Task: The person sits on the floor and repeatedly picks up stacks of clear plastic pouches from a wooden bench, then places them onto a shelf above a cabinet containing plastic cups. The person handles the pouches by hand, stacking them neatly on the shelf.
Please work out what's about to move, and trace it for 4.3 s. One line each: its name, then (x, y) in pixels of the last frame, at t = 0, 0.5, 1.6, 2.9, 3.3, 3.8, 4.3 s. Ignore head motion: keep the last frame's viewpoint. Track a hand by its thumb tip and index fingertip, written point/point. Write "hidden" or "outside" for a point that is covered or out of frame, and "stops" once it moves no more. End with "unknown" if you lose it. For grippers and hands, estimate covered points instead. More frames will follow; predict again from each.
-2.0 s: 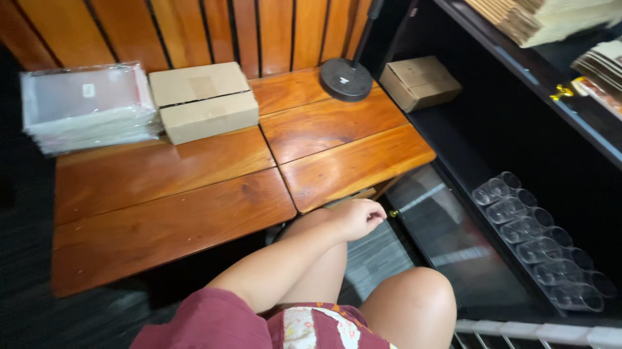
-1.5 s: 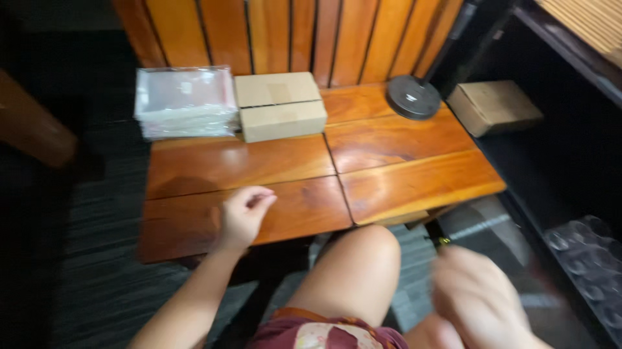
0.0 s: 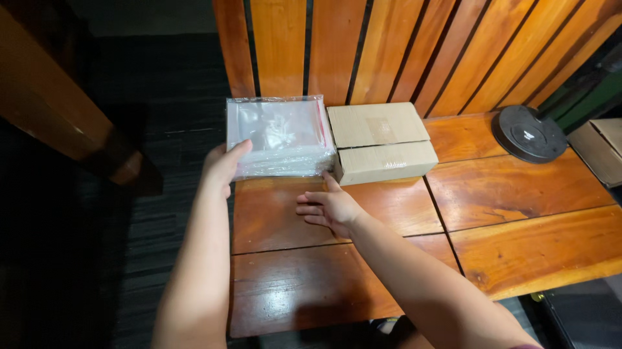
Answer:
stack of clear plastic pouch packs: (280, 140) (280, 139) (272, 239) (328, 264) (414, 244) (534, 220) (565, 205)
clear pouch pack with red strip: (278, 125) (277, 127) (269, 230) (327, 255) (411, 236) (531, 209) (561, 193)
left hand: (256, 141)/(241, 145) (257, 144)/(238, 142) (236, 265)/(240, 245) (296, 282)/(286, 258) (398, 260)/(365, 238) (511, 230)/(476, 196) (554, 204)/(509, 173)
right hand: (306, 195)/(326, 176) (307, 192)/(324, 175) (344, 280)/(335, 273) (380, 253)/(365, 250) (459, 240)/(448, 238) (582, 232)/(552, 219) (596, 216)/(584, 215)

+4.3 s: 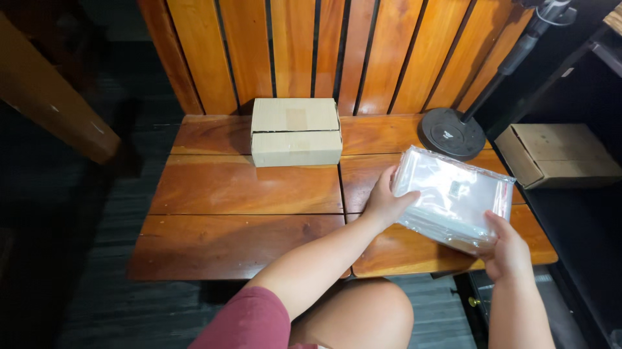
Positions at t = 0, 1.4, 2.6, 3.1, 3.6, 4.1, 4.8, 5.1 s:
stack of clear plastic pouch packs: (453, 202) (448, 192) (440, 191) (442, 191) (445, 197) stops
clear pouch pack with red strip: (454, 191) (450, 182) (445, 185) (446, 186) (445, 184) (441, 190) (438, 202) (444, 215)
left hand: (417, 193)/(396, 167) (410, 186)/(415, 176) (413, 191)/(415, 178) (414, 192)/(416, 179) (411, 190)/(410, 177) (396, 187)/(391, 177) (390, 193)/(383, 180) (390, 209)/(393, 193)
right hand: (487, 215)/(483, 216) (456, 219)/(477, 201) (459, 226)/(479, 208) (464, 228)/(480, 211) (452, 228)/(481, 212) (478, 232)/(488, 224) (474, 242)/(487, 233) (481, 256)/(491, 244)

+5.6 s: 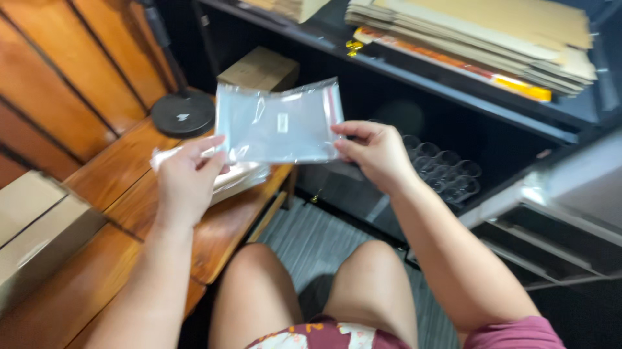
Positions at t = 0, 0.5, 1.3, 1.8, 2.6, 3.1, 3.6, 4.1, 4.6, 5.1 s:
clear pouch pack with red strip: (279, 123) (440, 23) (483, 7) (470, 21) (473, 17) stops
left hand: (225, 156)/(224, 138) (368, 34)/(370, 6) outside (412, 12)/(412, 20) (303, 111)/(301, 97) (181, 186)/(177, 180) (184, 186)/(160, 175) stops
right hand: (337, 146)/(336, 129) (503, 62)/(505, 43) (537, 30)/(535, 20) (521, 50)/(521, 44) (402, 87)/(403, 79) (298, 139)/(295, 135) (235, 168)/(232, 147) (241, 166)/(240, 154) stops

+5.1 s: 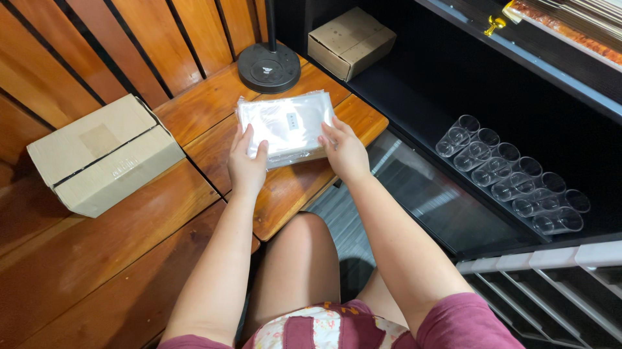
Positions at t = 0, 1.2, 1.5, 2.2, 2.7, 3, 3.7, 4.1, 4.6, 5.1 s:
clear pouch pack with white label: (286, 122) (285, 123) (284, 124) (288, 115) (388, 70) (504, 30) outside outside outside outside
left hand: (265, 144)/(249, 125) (254, 146)/(238, 136) (250, 144)/(236, 132) (244, 139)/(232, 125) (344, 106)/(317, 59) (438, 75)/(432, 22) outside outside outside outside
right hand: (321, 138)/(323, 124) (321, 131)/(332, 121) (328, 130)/(334, 120) (336, 128)/(343, 114) (454, 97)/(467, 76) (609, 69)/outside outside outside outside outside

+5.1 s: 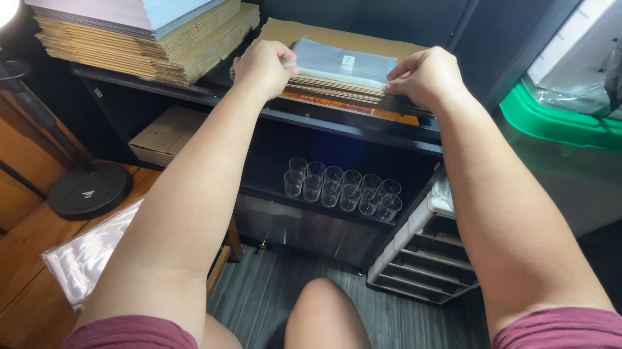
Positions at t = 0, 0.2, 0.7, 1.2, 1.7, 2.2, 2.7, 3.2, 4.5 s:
left hand: (296, 68)/(294, 60) (298, 69)/(295, 63) (292, 70)/(294, 64) (240, 122)/(219, 92) (92, 246)/(71, 233) (109, 281)/(75, 268) (116, 279)/(80, 266) (112, 279)/(78, 266) (110, 281)/(78, 267)
right hand: (382, 89)/(390, 81) (384, 90)/(387, 85) (383, 87)/(390, 77) (273, 125)/(274, 120) (198, 203)/(197, 197) (163, 244)/(156, 217) (152, 258)/(155, 218) (156, 248)/(156, 220) (159, 245)/(154, 222)

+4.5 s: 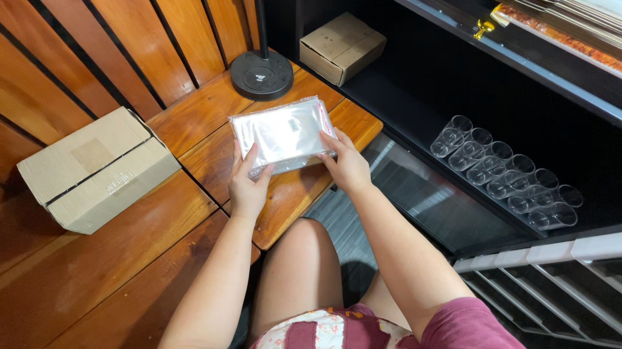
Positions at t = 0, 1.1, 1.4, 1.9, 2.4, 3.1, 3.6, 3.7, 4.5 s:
clear pouch pack with red strip: (282, 132) (280, 136) (281, 141) (293, 140) (404, 92) outside outside outside outside
left hand: (273, 167)/(256, 145) (242, 159)/(229, 149) (242, 160)/(230, 149) (253, 156)/(246, 141) (336, 112)/(330, 95) outside outside outside outside
right hand: (319, 155)/(321, 132) (327, 151)/(331, 139) (327, 154)/(329, 140) (340, 150)/(340, 136) (462, 110)/(465, 86) outside outside outside outside

